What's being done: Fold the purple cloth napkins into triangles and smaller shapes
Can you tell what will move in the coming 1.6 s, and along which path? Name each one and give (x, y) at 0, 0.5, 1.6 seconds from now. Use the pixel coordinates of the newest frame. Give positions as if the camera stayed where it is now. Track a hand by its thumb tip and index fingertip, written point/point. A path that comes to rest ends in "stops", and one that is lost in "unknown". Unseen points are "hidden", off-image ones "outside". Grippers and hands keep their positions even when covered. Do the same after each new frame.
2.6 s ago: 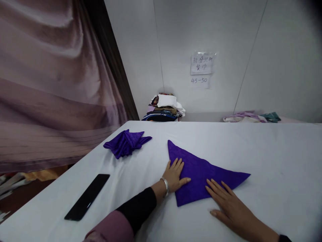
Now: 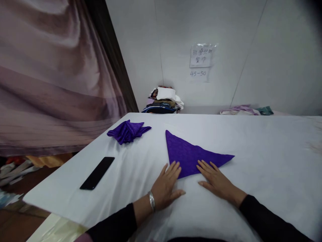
left hand: (185, 196)/(183, 171) (186, 190)/(184, 169) (180, 176)/(183, 169)
right hand: (200, 184)/(195, 167) (184, 194)/(181, 168) (216, 163)/(207, 161)

